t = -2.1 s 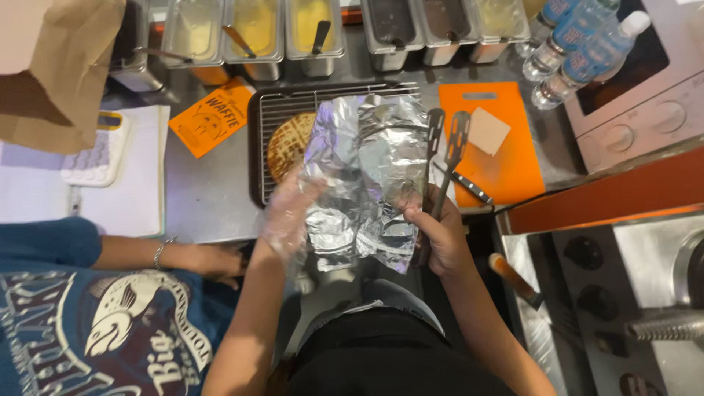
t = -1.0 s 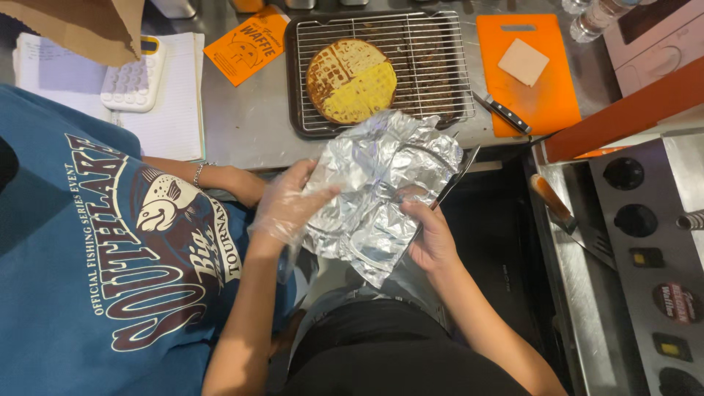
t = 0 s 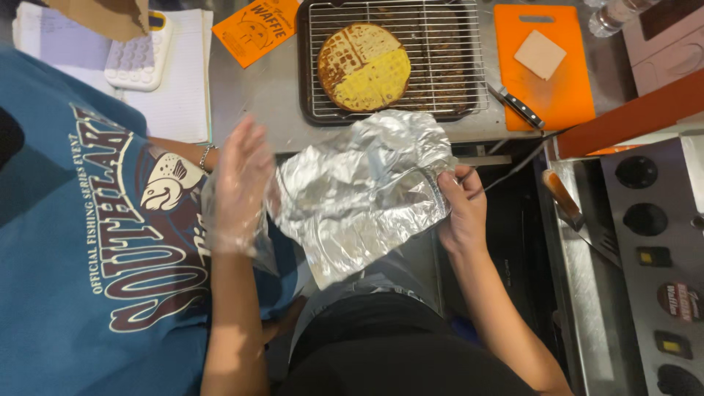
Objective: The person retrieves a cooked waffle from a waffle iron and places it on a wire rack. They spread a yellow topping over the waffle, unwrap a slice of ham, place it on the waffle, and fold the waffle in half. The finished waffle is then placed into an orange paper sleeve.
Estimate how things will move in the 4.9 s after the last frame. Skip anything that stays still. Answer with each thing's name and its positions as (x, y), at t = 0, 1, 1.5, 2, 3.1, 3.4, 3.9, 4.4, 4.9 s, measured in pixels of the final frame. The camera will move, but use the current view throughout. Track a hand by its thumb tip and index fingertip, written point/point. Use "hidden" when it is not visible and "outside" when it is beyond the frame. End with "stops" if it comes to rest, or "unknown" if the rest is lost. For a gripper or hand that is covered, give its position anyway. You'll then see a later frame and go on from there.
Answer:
aluminum foil wrapper: (363, 192) (397, 197) (380, 200) (355, 171) hidden hidden hidden hidden hidden
metal tongs: (495, 176) (532, 183) (485, 180) (464, 130) (391, 117) (418, 62) (360, 6) (383, 11) (383, 11)
waffle with yellow spread: (364, 67) (364, 67) (364, 67) (364, 67) (364, 67) (364, 67) (358, 60) (362, 64) (421, 31)
left hand: (278, 161)/(266, 131) (323, 198)/(329, 187) (316, 195)/(314, 180) (311, 166)/(304, 154) (294, 120)/(297, 118) (275, 86)/(273, 80) (351, 39)/(336, 9) (338, 18)/(325, 23) (557, 15)/outside
right hand: (444, 179)/(448, 172) (475, 208)/(480, 196) (454, 201)/(458, 200) (448, 145)/(449, 131) (408, 122)/(409, 101) (413, 77)/(428, 64) (375, 13)/outside (487, 40)/(488, 12) (542, 110)/(556, 97)

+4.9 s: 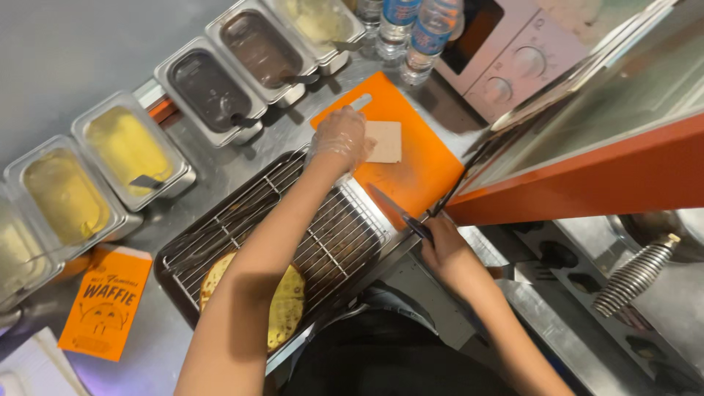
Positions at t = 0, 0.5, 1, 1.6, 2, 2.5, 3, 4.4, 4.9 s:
metal tongs: (225, 229) (225, 229) (225, 229) (225, 229) (225, 229) (225, 229) (225, 229) (236, 235) (348, 175)
black-handled knife: (405, 217) (419, 184) (397, 155) (396, 156) (395, 155) (395, 161) (400, 174) (377, 188) (377, 188)
ham slice piece: (384, 141) (389, 151) (396, 149) (397, 148) (398, 148) (397, 156) stops
left hand: (372, 140)/(359, 127) (375, 151)/(370, 130) (373, 149)/(364, 135) (374, 148)/(365, 135) (373, 147)/(364, 136) (380, 156)/(398, 122) (385, 185)/(424, 150) (203, 248)/(196, 229) (244, 233)/(249, 217)
right hand: (421, 239)/(424, 220) (427, 208)/(430, 184) (408, 183)/(402, 153) (409, 189)/(400, 153) (408, 189)/(400, 153) (410, 189)/(399, 156) (420, 209)/(409, 176) (255, 239)/(230, 212) (361, 220)/(363, 207)

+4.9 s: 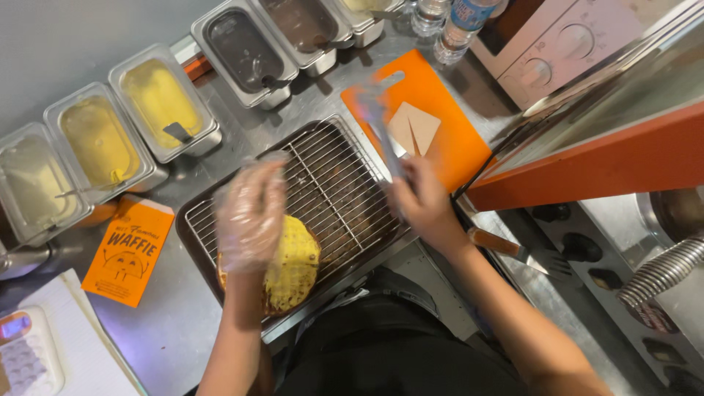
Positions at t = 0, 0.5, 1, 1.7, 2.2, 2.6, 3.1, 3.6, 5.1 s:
metal tongs: (382, 137) (437, 152) (437, 154) (437, 134) (414, 221) (380, 227) (351, 251) (435, 164) (350, 284)
ham slice piece: (424, 126) (407, 95) (410, 86) (412, 76) (349, 166) (300, 236) (289, 236) stops
left hand: (282, 178)/(287, 163) (395, 150)/(398, 138) (402, 103)/(406, 83) (393, 73)/(405, 53) (340, 211)/(330, 213) (276, 247)/(277, 247) (268, 245)/(262, 243) (252, 232)/(249, 227) (284, 285)/(265, 293)
right hand: (394, 181)/(397, 168) (440, 164)/(435, 172) (444, 171)/(433, 178) (443, 158)/(436, 155) (460, 241)/(445, 213) (414, 244)/(400, 217) (384, 262)/(375, 242) (450, 187)/(445, 189) (380, 303)/(369, 285)

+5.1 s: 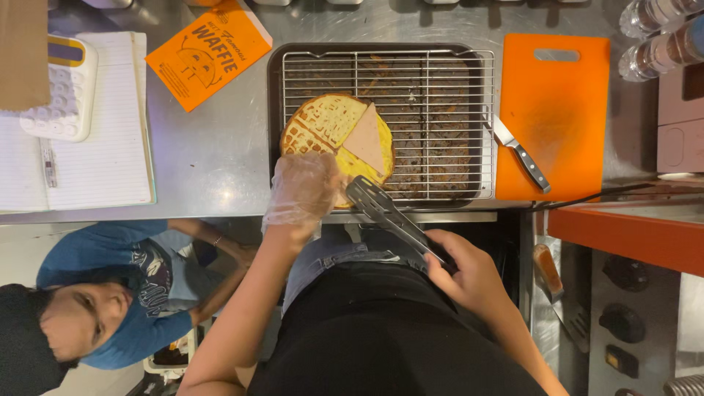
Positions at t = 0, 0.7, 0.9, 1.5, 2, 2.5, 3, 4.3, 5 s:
metal tongs: (398, 223) (401, 182) (407, 172) (460, 152) (429, 110) (442, 147) stops
waffle with yellow spread: (337, 148) (337, 155) (339, 159) (339, 144) (342, 139) (327, 155) (337, 212) stops
left hand: (350, 181)/(328, 175) (317, 153)/(279, 122) (317, 148)/(290, 126) (378, 214)/(374, 148) (375, 156)/(373, 106) (388, 178)/(388, 125) (332, 256)/(352, 211) (333, 385)/(338, 344) (380, 280)/(382, 256)
right hand: (427, 259)/(427, 237) (428, 219)/(428, 197) (430, 204)/(431, 185) (469, 190)/(478, 173) (445, 151)/(459, 125) (462, 158)/(474, 131) (429, 252)/(428, 228) (413, 315)/(416, 309) (395, 251)/(403, 246)

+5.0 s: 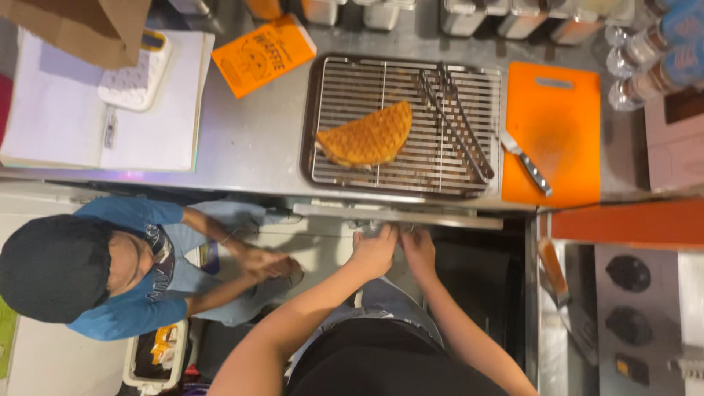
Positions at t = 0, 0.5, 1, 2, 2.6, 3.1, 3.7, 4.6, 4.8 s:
metal tongs: (456, 121) (456, 121) (456, 121) (473, 128) (425, 157) (420, 178) (411, 186) (397, 191) (399, 190)
orange paper waffle sleeve: (263, 55) (263, 55) (263, 97) (276, 131) (306, 163) (293, 177) (284, 199) (294, 197) (294, 197)
left hand: (389, 254)/(393, 231) (369, 238)/(373, 229) (284, 121)/(276, 103) (266, 128)/(243, 105) (278, 130)/(297, 120) (281, 114)/(287, 131) (272, 146)/(297, 140) (268, 159)/(288, 135) (265, 157)/(286, 133)
right hand: (405, 231)/(411, 232) (410, 237)/(410, 230) (488, 184)/(494, 168) (478, 169)/(488, 159) (452, 189)/(449, 171) (448, 200)/(443, 181) (443, 206)/(433, 190) (433, 207)/(420, 200) (432, 206)/(419, 201)

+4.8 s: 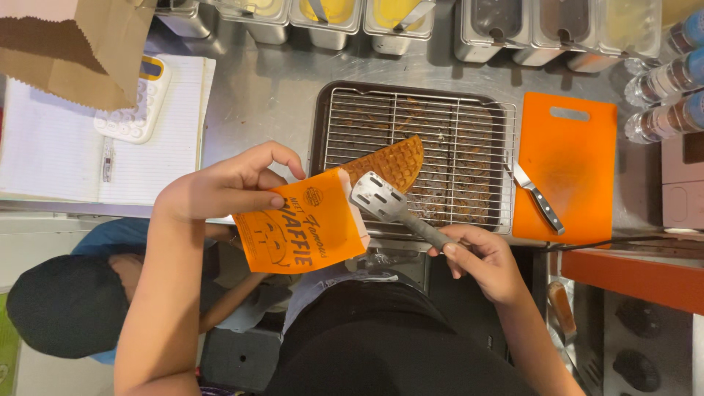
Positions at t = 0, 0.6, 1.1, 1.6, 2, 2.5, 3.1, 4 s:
metal tongs: (411, 221) (397, 247) (425, 267) (452, 250) (425, 223) (424, 192) (410, 188) (409, 185)
waffle with yellow spread: (383, 167) (383, 167) (383, 167) (383, 167) (378, 173) (362, 164) (347, 159) (359, 156)
orange paper waffle sleeve: (301, 222) (305, 222) (354, 223) (195, 197) (228, 180) (226, 191) (221, 188) (222, 196)
left hand: (279, 205)/(300, 178) (304, 203)/(319, 185) (293, 275)/(247, 135) (163, 195)/(96, 164) (187, 175)/(146, 150) (182, 184)/(149, 157) (174, 181)/(148, 158) (177, 180)/(151, 158)
right hand: (448, 247)/(434, 239) (420, 259)/(413, 243) (420, 262)/(402, 257) (480, 274)/(468, 266) (463, 241)/(452, 242) (459, 199)/(449, 205) (440, 199)/(435, 208) (437, 199)/(431, 195)

